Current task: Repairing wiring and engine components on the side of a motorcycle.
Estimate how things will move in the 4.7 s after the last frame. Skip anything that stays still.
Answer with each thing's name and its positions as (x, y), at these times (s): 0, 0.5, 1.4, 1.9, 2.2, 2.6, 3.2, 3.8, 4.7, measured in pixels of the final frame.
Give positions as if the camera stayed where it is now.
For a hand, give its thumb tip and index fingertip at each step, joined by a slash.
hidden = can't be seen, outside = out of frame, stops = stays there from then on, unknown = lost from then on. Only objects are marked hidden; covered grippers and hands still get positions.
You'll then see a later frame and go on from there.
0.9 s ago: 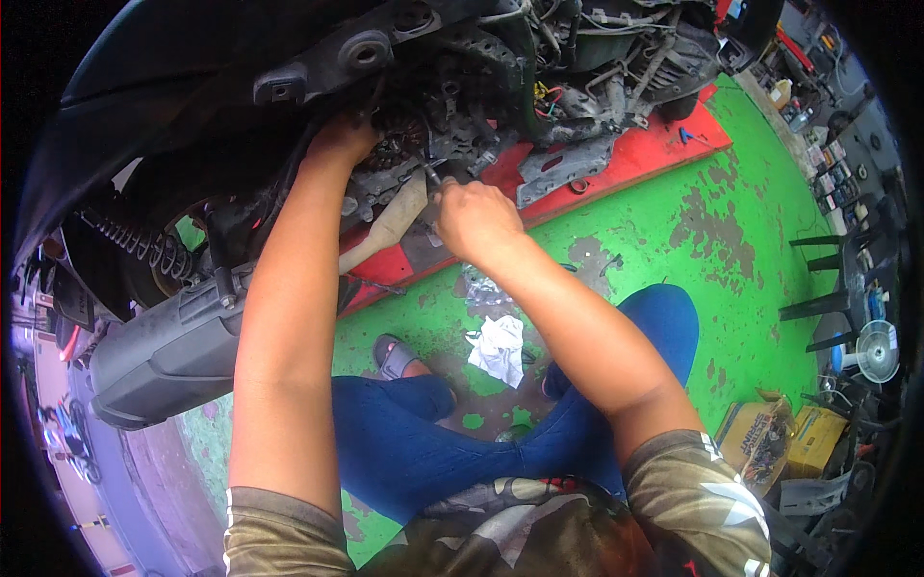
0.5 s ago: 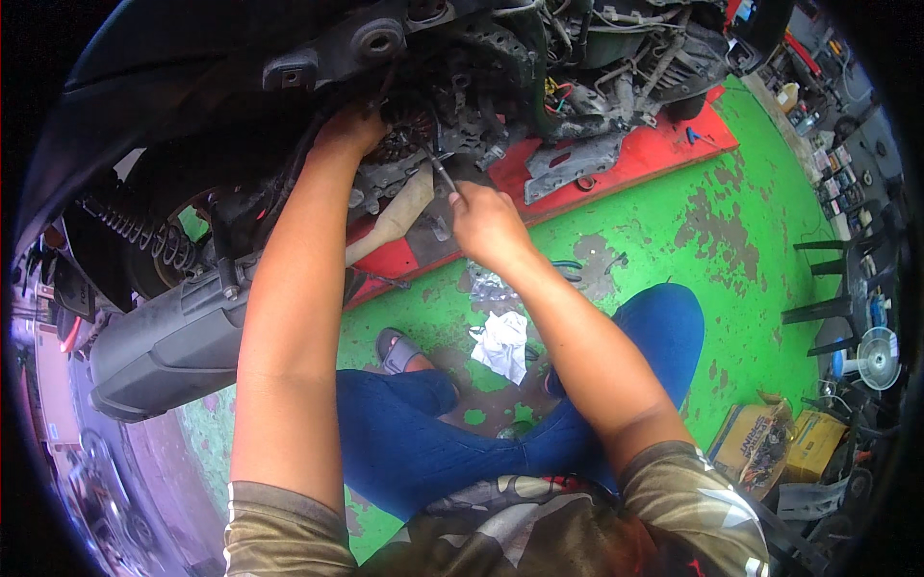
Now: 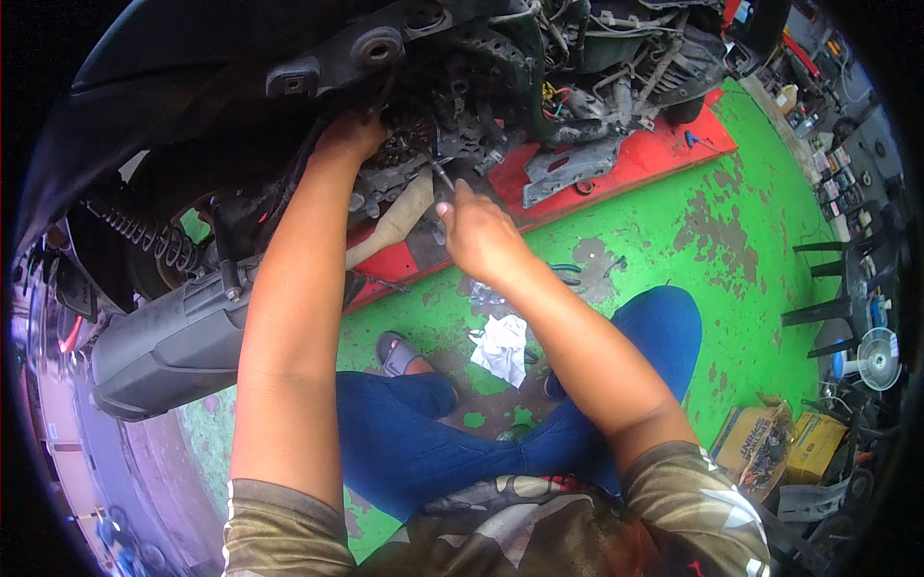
right hand: (449, 202)/(460, 191) (463, 190)/(442, 195) (451, 191)/(448, 192) (449, 186)/(442, 186) (443, 182)/(439, 192) (447, 181)/(444, 198) (441, 188)/(451, 196) (446, 176)/(451, 179) (445, 175)/(440, 177)

